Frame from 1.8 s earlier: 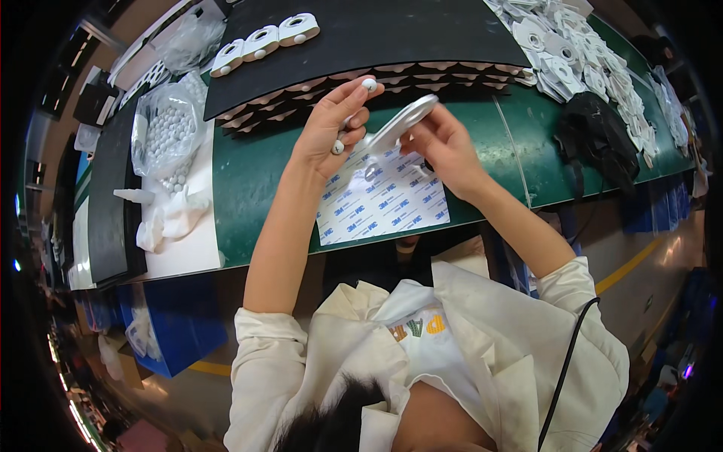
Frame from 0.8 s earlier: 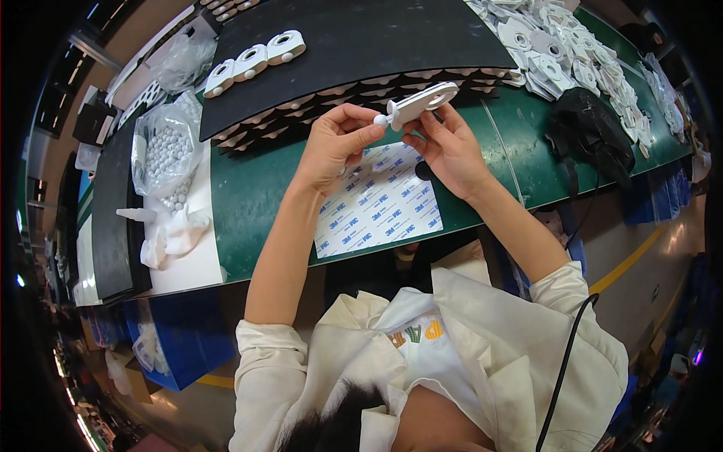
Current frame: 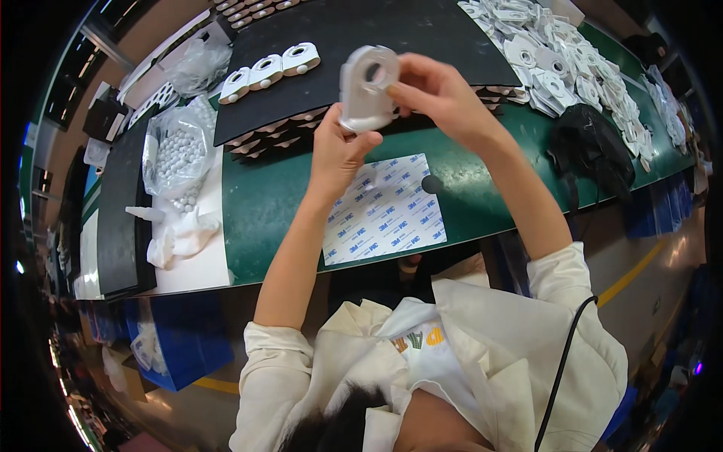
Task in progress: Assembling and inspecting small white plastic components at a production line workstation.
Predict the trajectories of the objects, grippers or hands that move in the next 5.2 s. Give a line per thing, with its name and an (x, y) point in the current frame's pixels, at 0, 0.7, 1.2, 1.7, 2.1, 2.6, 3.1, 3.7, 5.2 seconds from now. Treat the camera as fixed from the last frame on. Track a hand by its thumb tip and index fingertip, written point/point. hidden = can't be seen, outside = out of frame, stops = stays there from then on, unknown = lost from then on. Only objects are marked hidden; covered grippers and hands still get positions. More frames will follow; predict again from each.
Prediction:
white plastic plate with round hole: (368, 88) (337, 48) stops
white plastic plate with round hole: hidden hidden (530, 72) (536, 71) (382, 173) (380, 178) (408, 148) (432, 127) (377, 39)
handful of small white balls: (352, 159) (335, 164) (346, 158) (350, 160) (347, 155) (344, 155) (351, 146) (372, 145) (354, 159)
left hand: (387, 133)/(365, 114) (352, 146)/(354, 125) (360, 133)/(364, 123) (356, 119)/(364, 132) (354, 108)/(378, 111) (360, 117)/(371, 104) (363, 118)/(371, 105) (396, 148)/(386, 141) (362, 116)/(375, 126)
right hand: (390, 90)/(376, 77) (421, 23)/(421, 14) (520, 86)/(532, 75) (546, 80)/(544, 74) (396, 177)/(392, 169) (395, 179)/(391, 170) (411, 154)/(404, 144) (435, 135)/(421, 124) (508, 49)/(506, 37)

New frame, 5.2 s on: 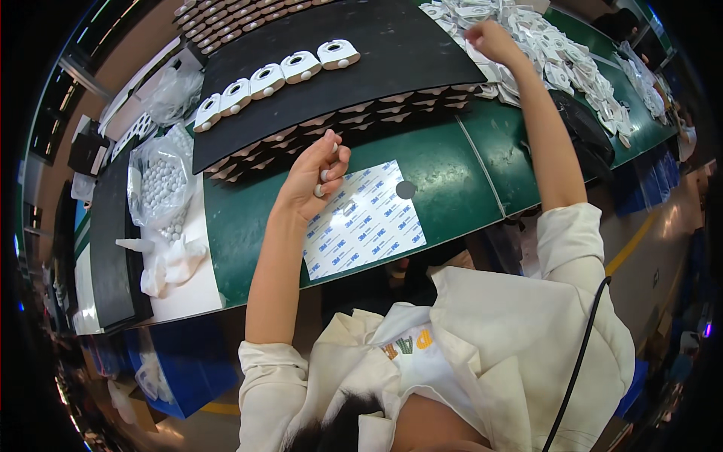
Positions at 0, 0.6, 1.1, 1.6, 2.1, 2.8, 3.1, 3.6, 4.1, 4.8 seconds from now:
white plastic plate with round hole: hidden (504, 35) (351, 185) (352, 190) (371, 160) (399, 133) (396, 134) (391, 135) (287, 147) (278, 175)
handful of small white balls: (325, 175) (323, 167) (318, 160) (318, 162) (324, 163) (343, 171) (346, 173) hidden hidden hidden
white wiping cloth: (181, 262) (181, 262) (181, 262) (181, 262) (181, 262) (181, 262) (181, 262) (181, 262) (186, 261) (248, 204)
left hand: (328, 132)/(342, 141) (332, 134)/(339, 126) (323, 130)/(329, 121) (323, 132)/(330, 120) (333, 137)/(336, 126) (362, 154)/(364, 144) (368, 163)/(366, 137) (371, 190)/(349, 113) (191, 259)/(181, 257) (248, 205)/(238, 202)
right hand: (469, 46)/(466, 33) (511, 53)/(510, 49) (367, 187)/(361, 180) (368, 189)/(365, 183) (377, 164)/(369, 156) (404, 138)/(390, 131) (403, 140)/(390, 132) (401, 141)/(386, 131) (307, 136)/(298, 120) (285, 167)/(282, 156)

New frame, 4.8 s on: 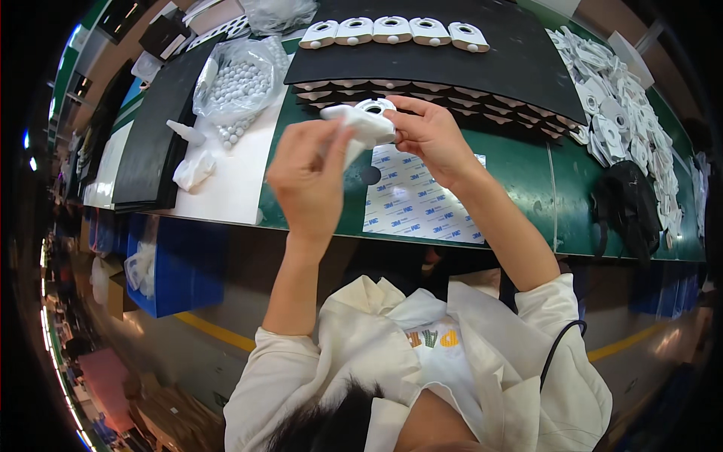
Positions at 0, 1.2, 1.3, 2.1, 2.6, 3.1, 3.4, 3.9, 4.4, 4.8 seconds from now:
white plastic plate with round hole: (375, 118) (500, 46) (501, 47) (501, 39) (505, 46) stops
white plastic plate with round hole: hidden hidden hidden hidden hidden (588, 98) (600, 97) (461, 149) (434, 167) (440, 166)
white plastic plate with round hole: (319, 34) (319, 34) (319, 34) (331, 21) stops
handful of small white balls: hidden hidden hidden hidden hidden (402, 142) (421, 122) (422, 117) stops
white wiping cloth: (352, 128) (217, 166) stops
left hand: (340, 131)/(331, 124) (273, 84)/(244, 70) (285, 72)/(253, 57) (365, 35)/(343, 25) (430, 66)/(436, 76) (440, 116)/(445, 109) (440, 89)/(449, 109) (441, 91)/(451, 85) (438, 87)/(449, 93) (441, 92)/(449, 87)
right hand: (387, 114)/(383, 103) (506, 37)/(510, 33) (503, 37)/(506, 32) (473, 43)/(471, 37) (593, 103)/(595, 97) (578, 100)/(600, 106) (606, 104)/(609, 105) (472, 163)/(471, 153) (450, 176)/(448, 168) (458, 172)/(456, 164)

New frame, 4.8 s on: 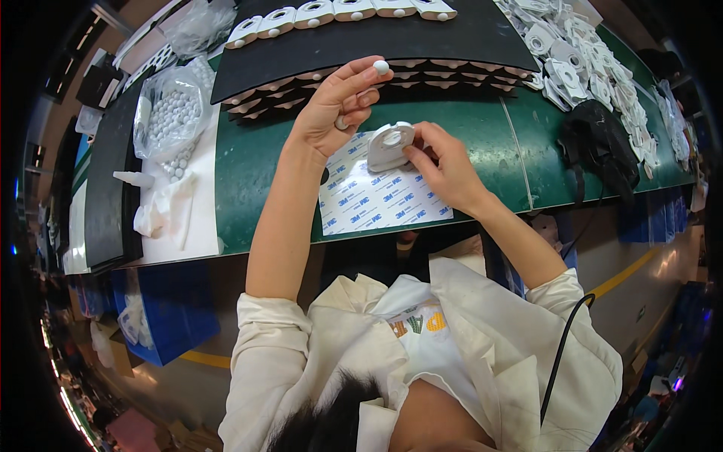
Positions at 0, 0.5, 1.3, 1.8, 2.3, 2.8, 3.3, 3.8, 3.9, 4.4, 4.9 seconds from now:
white plastic plate with round hole: (390, 147) (423, 118) (437, 139) (463, 108) (435, 144) (463, 101) (455, 105) outside outside (472, 12) (472, 12)
handful of small white balls: (359, 98) (361, 98) (377, 107) (385, 115) (385, 117) (390, 123) (373, 131) (356, 138) (355, 131) (372, 111) (383, 94)
left hand: (372, 70)/(381, 62) (376, 72)/(386, 65) (395, 82)/(405, 82) (406, 94)/(408, 90) (404, 99)/(408, 91) (415, 109)/(415, 100) (418, 121)/(409, 115) (392, 85)/(388, 105) (376, 71)/(381, 93) (369, 77)/(385, 86) (381, 88)/(390, 84)
right hand: (410, 149)/(406, 140) (422, 132)/(410, 122) (454, 132)/(454, 121) (457, 113)/(458, 100) (458, 138)/(457, 128) (455, 108)/(455, 97) (448, 116)/(448, 105) (487, 23)/(475, 11) (499, 5)/outside (526, 19)/(527, 17) (535, 87)/(534, 64)

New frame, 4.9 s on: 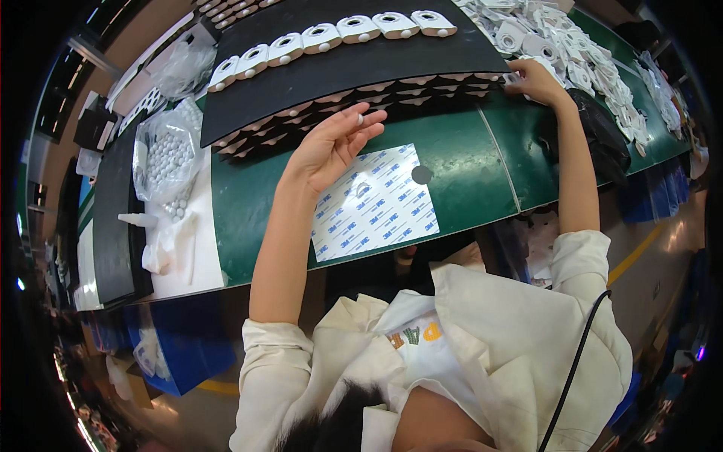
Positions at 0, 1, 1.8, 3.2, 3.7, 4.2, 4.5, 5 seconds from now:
white plastic plate with round hole: (514, 77) (445, 142) (368, 161) (426, 111) (428, 110) (419, 116) (440, 28) (461, 21)
handful of small white balls: (359, 120) (344, 95) (342, 89) (368, 104) (390, 124) (395, 144) hidden hidden
left hand: (355, 115)/(364, 109) (335, 96)/(350, 92) (330, 94)/(344, 85) (362, 105)/(371, 94) (386, 132)/(388, 117) (399, 157)/(396, 121) (387, 129)/(383, 108) (366, 101)/(376, 106)
right hand: (512, 86)/(508, 64) (462, 155)/(457, 137) (393, 167)/(387, 160) (433, 120)/(419, 107) (433, 117)/(420, 106) (423, 127)/(411, 114) (459, 41)/(451, 24) (468, 11)/(468, 9)

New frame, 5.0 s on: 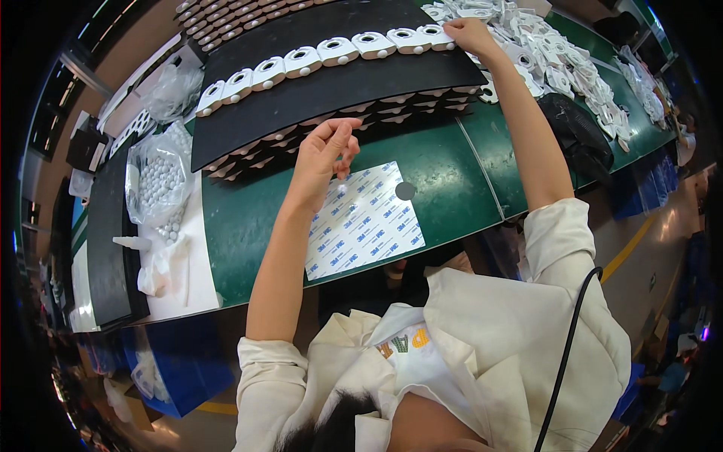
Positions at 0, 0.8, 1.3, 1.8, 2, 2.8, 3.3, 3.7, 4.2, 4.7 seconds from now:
white plastic plate with round hole: hidden (490, 80) (528, 66) (525, 61) (485, 76) (349, 195) (349, 200) (378, 157) (400, 133) (393, 135)
handful of small white balls: hidden hidden hidden hidden (140, 162) (310, 161) (309, 163) (317, 163) (330, 167) (331, 165)
left hand: (348, 123)/(359, 127) (158, 132)/(160, 125) (172, 168)/(157, 172) (143, 161)/(143, 166) (127, 148)/(139, 144) (309, 127)/(325, 121) (310, 132)/(321, 118) (327, 137)/(336, 127) (348, 150)/(356, 140) (358, 163)/(356, 146)
right hand: (445, 26)/(446, 23) (485, 86)/(490, 84) (534, 62)/(528, 62) (523, 68)/(531, 61) (486, 92)/(488, 79) (364, 193)/(359, 185) (366, 195)/(361, 186) (380, 164)/(370, 155) (404, 140)/(391, 132) (401, 141)/(388, 131)

